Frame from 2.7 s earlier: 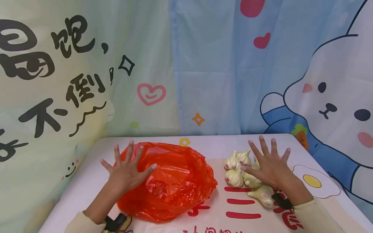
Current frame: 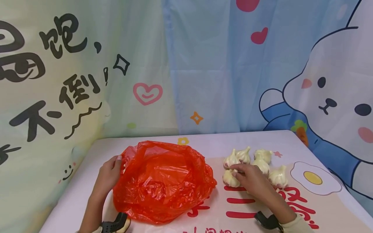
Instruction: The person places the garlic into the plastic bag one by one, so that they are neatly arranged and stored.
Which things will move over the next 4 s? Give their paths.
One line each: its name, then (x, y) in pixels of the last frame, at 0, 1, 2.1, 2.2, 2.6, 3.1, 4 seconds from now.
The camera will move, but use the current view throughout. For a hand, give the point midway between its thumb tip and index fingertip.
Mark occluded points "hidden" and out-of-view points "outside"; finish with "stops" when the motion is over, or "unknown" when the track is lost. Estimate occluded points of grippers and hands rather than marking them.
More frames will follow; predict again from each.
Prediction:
white garlic bulb: (231, 179) (231, 171) (215, 153) (211, 151) (198, 149) (190, 146) (164, 150)
right hand: (234, 169) (238, 161) (224, 144) (221, 143) (208, 140) (198, 136) (173, 140)

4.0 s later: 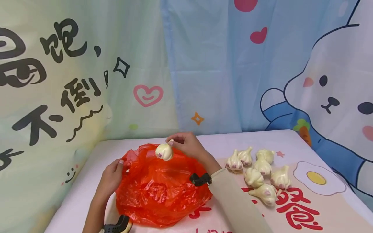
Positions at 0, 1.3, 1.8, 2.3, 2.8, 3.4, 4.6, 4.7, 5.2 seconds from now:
white garlic bulb: (164, 151) (158, 161) (156, 161) stops
right hand: (174, 142) (166, 153) (166, 155) (169, 155) (168, 154) (174, 168) (205, 182) (209, 181) (224, 182)

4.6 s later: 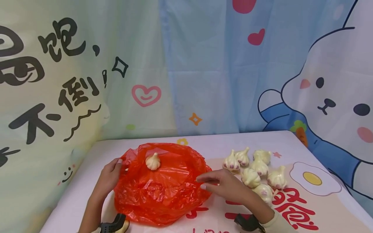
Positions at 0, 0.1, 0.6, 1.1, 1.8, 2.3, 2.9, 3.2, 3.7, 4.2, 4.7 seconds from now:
right hand: (203, 182) (206, 181) (221, 182) (235, 181) (248, 173) (247, 175) (247, 178) (248, 177) (249, 173) (252, 170) (254, 164)

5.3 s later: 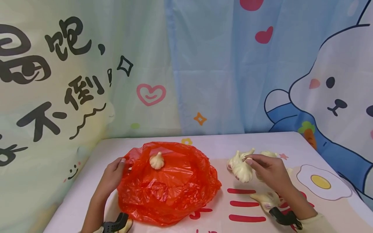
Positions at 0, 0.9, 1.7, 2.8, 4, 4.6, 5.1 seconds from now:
white garlic bulb: (243, 171) (219, 160) (206, 151) (181, 152) (170, 160) stops
right hand: (250, 158) (226, 147) (215, 139) (190, 139) (177, 149) (178, 153) (178, 153)

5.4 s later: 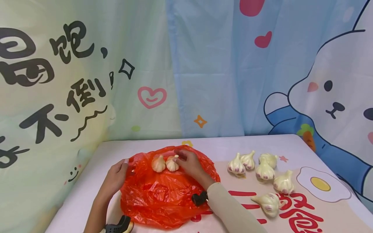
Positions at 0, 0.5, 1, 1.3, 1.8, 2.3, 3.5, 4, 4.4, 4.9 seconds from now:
white garlic bulb: (269, 204) (269, 204) (269, 204) (269, 204) (269, 204) (269, 204) (269, 204) (274, 209) (269, 206) (258, 199)
right hand: (179, 153) (178, 154) (178, 156) (183, 164) (209, 171) (230, 176) (254, 193) (260, 198) (259, 194) (254, 184)

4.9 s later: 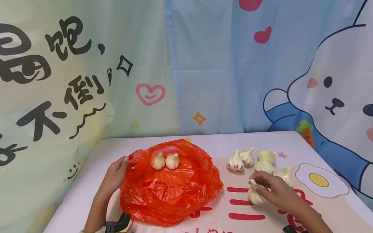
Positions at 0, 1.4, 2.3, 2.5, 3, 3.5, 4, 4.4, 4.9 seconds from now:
white garlic bulb: (256, 195) (216, 169) (202, 157) (199, 155) (187, 154) (181, 158) (181, 163) (184, 162) (185, 158)
right hand: (252, 180) (226, 160) (211, 147) (207, 145) (195, 145) (188, 148) (185, 154) (189, 154) (190, 149)

